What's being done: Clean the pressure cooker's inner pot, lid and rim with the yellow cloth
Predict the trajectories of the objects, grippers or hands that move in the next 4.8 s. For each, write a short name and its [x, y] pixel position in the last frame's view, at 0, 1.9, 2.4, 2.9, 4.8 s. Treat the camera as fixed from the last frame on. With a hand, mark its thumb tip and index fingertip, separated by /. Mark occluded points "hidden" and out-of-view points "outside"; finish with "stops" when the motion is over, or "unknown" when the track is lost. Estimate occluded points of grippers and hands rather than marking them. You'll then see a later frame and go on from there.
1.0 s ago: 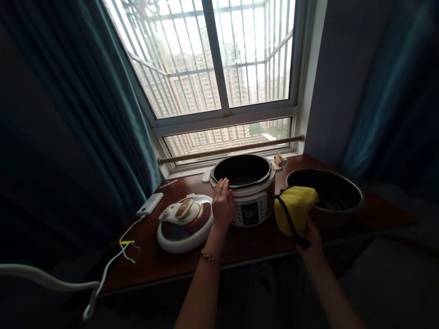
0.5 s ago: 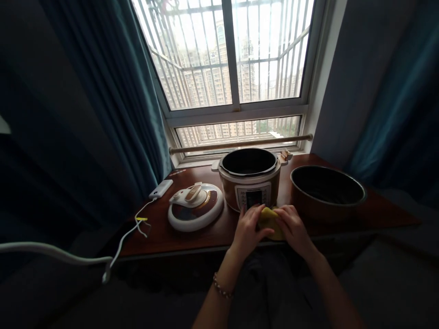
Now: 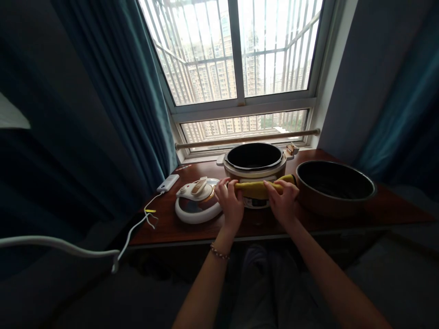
right hand: [271, 191]/[264, 183] [299, 225]/[292, 215] stops

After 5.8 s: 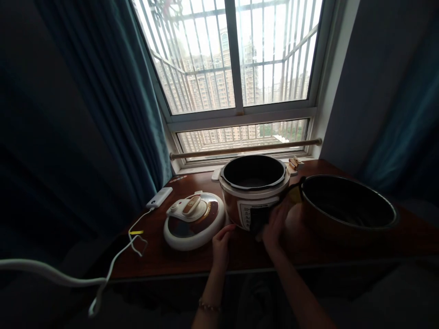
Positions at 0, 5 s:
yellow cloth with dark backing: [276, 210] [291, 145]
inner pot with black interior: [346, 208] [251, 155]
left hand: [232, 232]/[234, 228] [192, 128]/[212, 133]
right hand: [276, 211]/[286, 198] [281, 134]/[283, 131]

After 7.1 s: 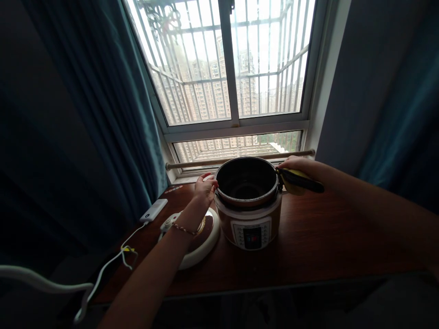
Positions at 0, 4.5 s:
yellow cloth with dark backing: [298, 181] [213, 261]
white and brown cooker lid: [198, 237] [167, 267]
left hand: [218, 185]/[210, 171] [154, 250]/[146, 241]
right hand: [278, 168]/[282, 169] [197, 224]/[192, 231]

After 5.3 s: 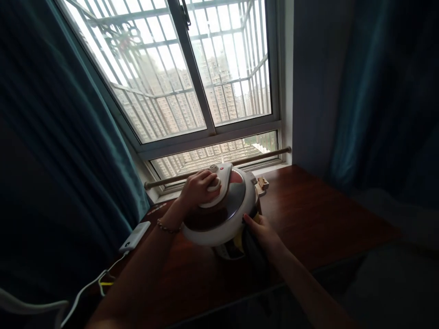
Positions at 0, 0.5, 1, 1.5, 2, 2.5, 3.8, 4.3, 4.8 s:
yellow cloth with dark backing: [251, 245] [255, 241] [254, 198] [253, 169] [260, 169] [307, 208] [285, 242] stops
white and brown cooker lid: [219, 205] [226, 200] stops
left hand: [219, 187]/[219, 179] [228, 183]/[228, 177] [227, 184]/[226, 178] [227, 184]/[227, 179] [228, 180]/[228, 178] stops
right hand: [246, 215]/[240, 216] [250, 206]/[248, 216] unknown

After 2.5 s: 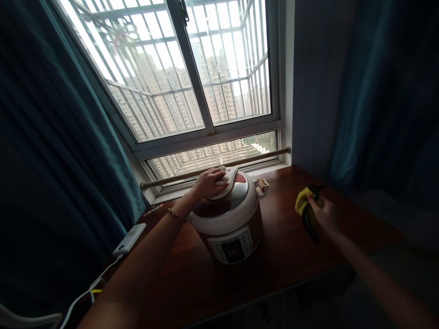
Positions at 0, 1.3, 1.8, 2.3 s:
yellow cloth with dark backing: [308, 210] [286, 245] stops
right hand: [306, 198]/[306, 199] [225, 225]/[218, 208] [228, 225]/[222, 208] [266, 174]/[258, 178]

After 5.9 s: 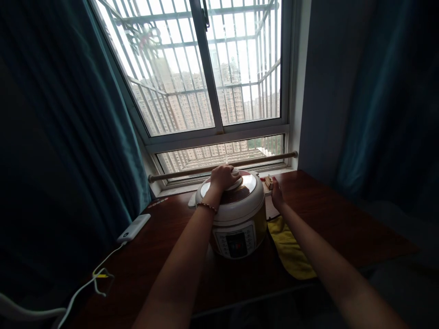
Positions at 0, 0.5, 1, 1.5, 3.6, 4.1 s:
yellow cloth with dark backing: [291, 249] [291, 249] [291, 249] [307, 247] [316, 241] [316, 241]
white and brown cooker lid: [230, 194] [230, 194] [230, 194] [230, 194] [269, 176] [286, 166]
pressure cooker body: [236, 233] [236, 233] [236, 233] [236, 233] [271, 205] [286, 194]
left hand: [240, 175]/[234, 174] [240, 175]/[233, 174] [240, 174]/[233, 173] [242, 175]/[234, 173] [238, 182]/[237, 189] [255, 172]/[256, 179]
right hand: [274, 177]/[265, 179] [262, 183]/[261, 177] [275, 185]/[268, 184] [309, 263]/[293, 251] [294, 152]/[297, 166] unknown

